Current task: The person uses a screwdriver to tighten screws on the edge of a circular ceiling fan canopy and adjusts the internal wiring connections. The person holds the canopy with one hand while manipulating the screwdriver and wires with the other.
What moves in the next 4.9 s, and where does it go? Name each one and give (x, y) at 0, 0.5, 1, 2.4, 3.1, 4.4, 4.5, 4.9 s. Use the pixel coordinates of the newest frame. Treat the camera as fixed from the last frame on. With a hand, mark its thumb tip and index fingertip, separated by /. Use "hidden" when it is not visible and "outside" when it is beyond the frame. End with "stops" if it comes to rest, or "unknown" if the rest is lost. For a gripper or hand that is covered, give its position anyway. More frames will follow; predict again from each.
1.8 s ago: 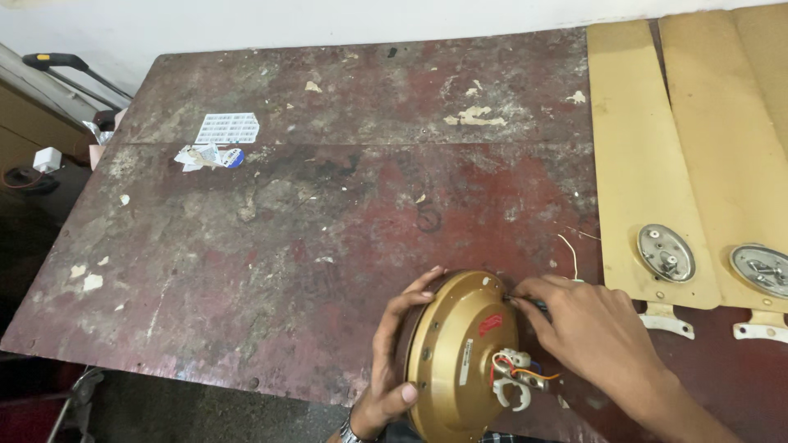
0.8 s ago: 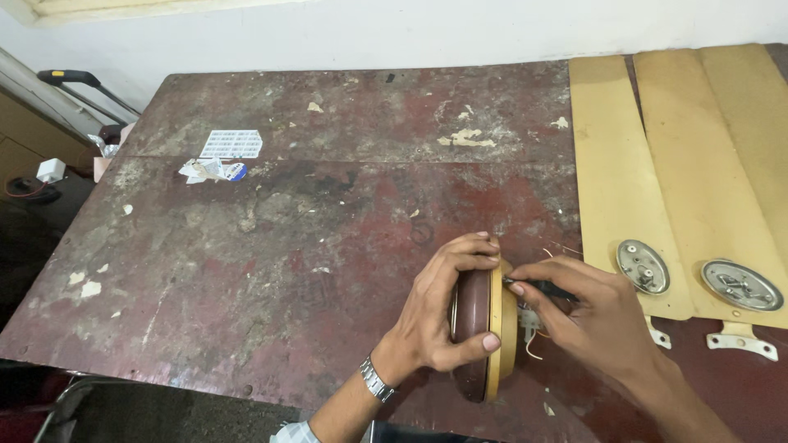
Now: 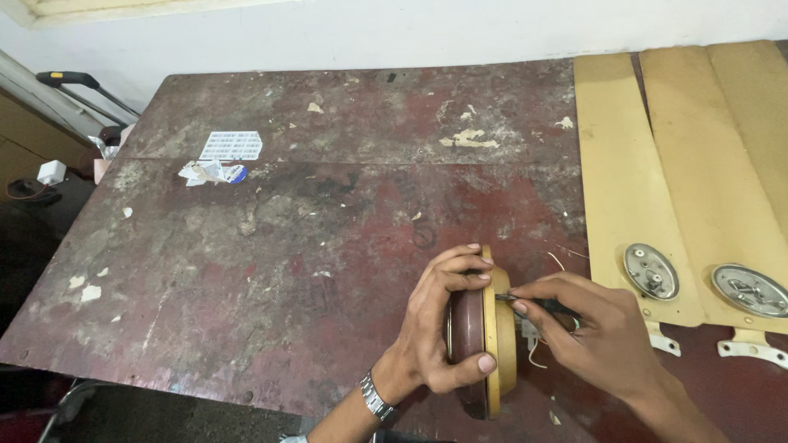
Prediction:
gold and maroon round fan housing: (481, 335) (488, 338) (465, 347) (460, 365) (449, 364) (477, 360) (476, 358) (472, 343)
dark-handled screwdriver: (542, 304) (547, 311) (525, 319) (493, 365) (503, 300) (511, 296) (511, 296) (490, 300)
left hand: (490, 356)/(480, 284) (496, 367)/(482, 298) (462, 372)/(468, 306) (442, 321)/(444, 304) (401, 370)/(424, 345) (455, 385)/(471, 356) (452, 380)/(469, 353) (439, 293)/(453, 269)
right hand: (521, 306)/(520, 291) (531, 314)/(529, 301) (504, 320)/(501, 307) (500, 370)/(497, 350) (486, 307)/(487, 290) (494, 301)/(488, 282) (496, 303)/(490, 282) (495, 306)/(490, 289)

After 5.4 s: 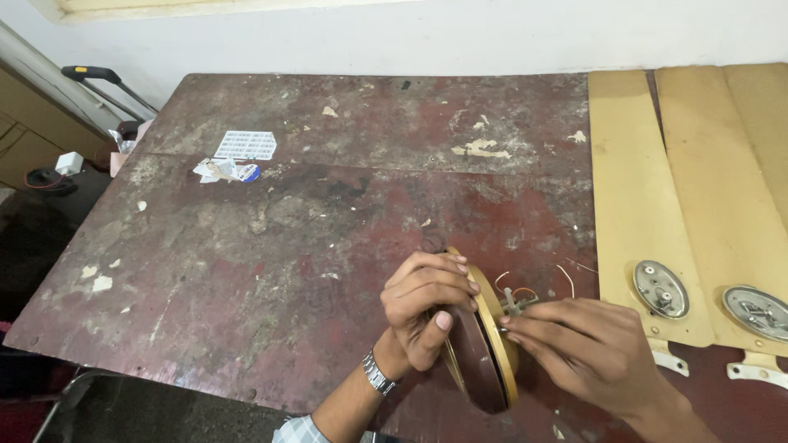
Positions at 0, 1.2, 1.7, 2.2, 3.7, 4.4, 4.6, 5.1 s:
gold and maroon round fan housing: (480, 337) (459, 324) (478, 331) (486, 335) (474, 374) (496, 381) (498, 384) (492, 381)
dark-handled screwdriver: (510, 331) (494, 318) (510, 323) (514, 320) (506, 293) (529, 307) (526, 302) (535, 321)
left hand: (450, 316)/(468, 301) (440, 320)/(447, 297) (461, 332)/(469, 302) (466, 326)/(478, 301) (433, 376)/(454, 339) (468, 392)/(483, 365) (466, 391)/(481, 359) (470, 370)/(472, 352)
right hand: (518, 338)/(514, 322) (511, 331)/(498, 313) (513, 327)/(511, 315) (520, 323)/(519, 311) (491, 299)/(482, 283) (508, 311)/(504, 294) (510, 308)/(505, 290) (526, 331)/(521, 313)

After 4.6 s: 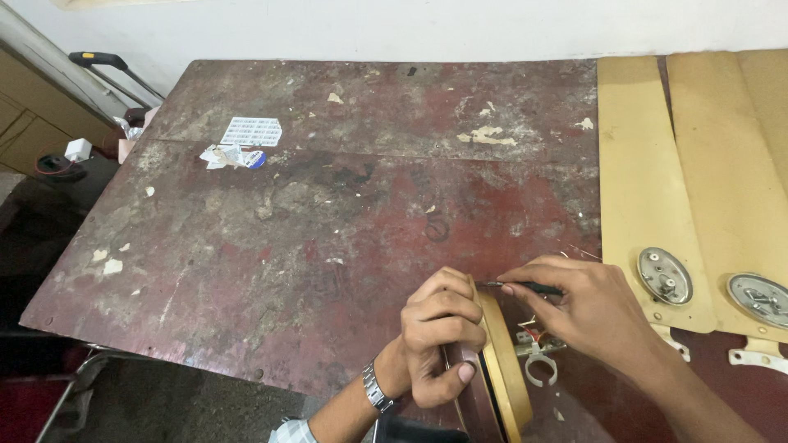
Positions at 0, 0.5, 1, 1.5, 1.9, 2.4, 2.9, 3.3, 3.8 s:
gold and maroon round fan housing: (495, 367) (489, 364) (487, 365) (496, 362) (497, 360) (507, 365) (502, 357) (480, 337) (484, 313)
dark-handled screwdriver: (524, 287) (533, 305) (535, 317) (539, 309) (542, 308) (552, 316) (545, 314) (512, 313) (531, 328)
left hand: (463, 373)/(478, 342) (467, 353)/(470, 335) (460, 358)/(469, 340) (468, 365)/(484, 341) (465, 362)/(481, 338) (485, 371)/(500, 351) (452, 311)/(449, 263) (430, 295)/(460, 252) (491, 317)/(470, 266)
right hand: (509, 293)/(504, 275) (524, 315)/(520, 297) (509, 320)/(504, 304) (523, 317)/(513, 297) (519, 314)/(514, 298) (536, 320)/(530, 304) (536, 322)/(534, 305) (514, 322)/(511, 309) (540, 329)/(541, 317)

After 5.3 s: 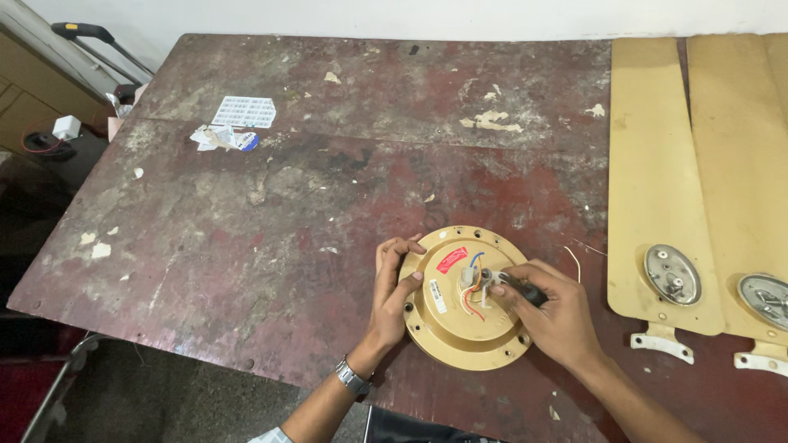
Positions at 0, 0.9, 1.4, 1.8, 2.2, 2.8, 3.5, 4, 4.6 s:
dark-handled screwdriver: (520, 287) (543, 294) (537, 346) (522, 344) (529, 318) (544, 304) (565, 265) (549, 243) (538, 286)
left hand: (417, 275)/(423, 249) (482, 317)/(453, 282) (475, 307)/(474, 271) (467, 305)/(453, 263) (467, 306)/(461, 271) (474, 302)/(477, 260) (484, 299)/(477, 265) (484, 299)/(475, 267) (475, 319)/(471, 260)
right hand: (495, 291)/(499, 274) (524, 294)/(526, 275) (521, 351)/(517, 323) (520, 345)/(510, 325) (518, 335)/(515, 302) (534, 308)/(544, 288) (550, 250)/(553, 292) (524, 226)/(536, 270) (571, 243)/(564, 285)

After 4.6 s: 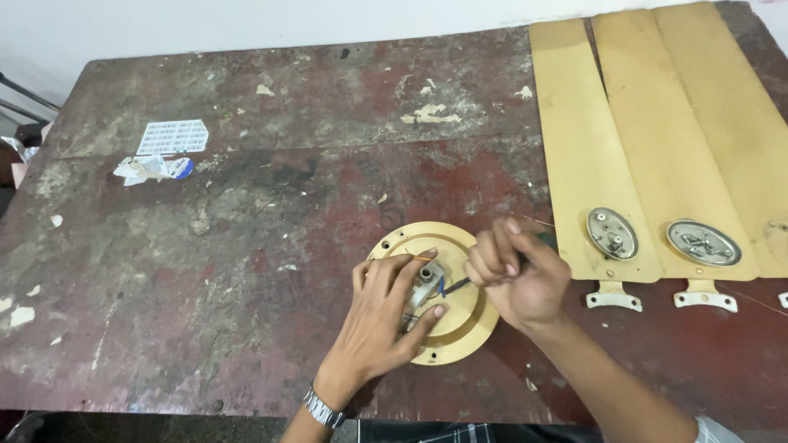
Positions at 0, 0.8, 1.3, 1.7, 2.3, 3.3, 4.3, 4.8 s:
gold and maroon round fan housing: (432, 293) (433, 288) (416, 332) (408, 318) (412, 313) (402, 332) (410, 334) (402, 333)
dark-handled screwdriver: (492, 271) (479, 265) (466, 307) (485, 279) (552, 318) (469, 276) (527, 252) (504, 265)
light green capacitor with wires: (531, 282) (531, 282) (531, 282) (531, 282) (537, 314) (530, 293) stops
left hand: (440, 313)/(427, 256) (431, 345)/(372, 283) (413, 329)/(402, 270) (402, 302)/(392, 258) (403, 301)/(394, 257) (446, 261)/(442, 247) (434, 281)/(436, 287) (426, 280)/(439, 287)
right hand: (515, 224)/(516, 266) (458, 264)/(453, 238) (442, 304)/(455, 307) (460, 288)/(463, 276) (527, 341)/(523, 299) (446, 267)/(461, 272) (539, 208)/(505, 223) (517, 250)/(489, 267)

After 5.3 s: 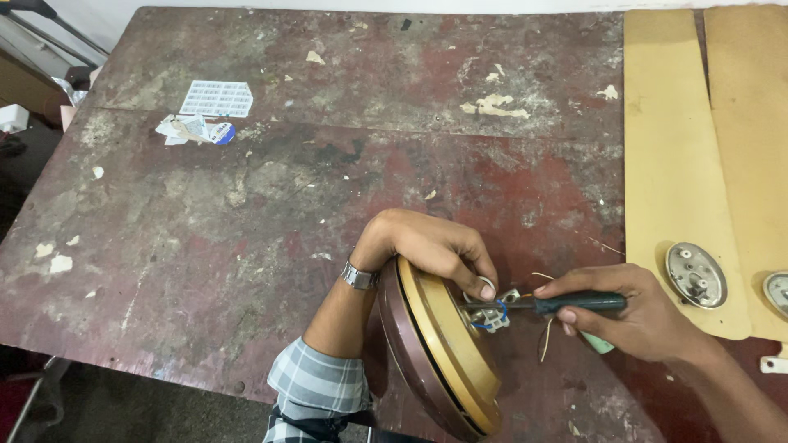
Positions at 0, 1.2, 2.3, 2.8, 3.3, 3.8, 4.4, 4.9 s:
dark-handled screwdriver: (557, 303) (548, 304) (516, 303) (515, 306) (515, 304) (545, 302) (526, 322) (528, 318)
left hand: (487, 298)/(488, 308) (489, 296)/(479, 306) (488, 295)/(481, 306) (488, 293)/(479, 303) (495, 297)/(487, 306) (506, 300)/(496, 306) stops
right hand: (560, 318)/(541, 296) (577, 315)/(545, 297) (550, 334)/(518, 300) (552, 346)/(520, 305) (553, 337)/(521, 305) (572, 333)/(515, 301) (559, 340)/(541, 309) (565, 339)/(541, 313)

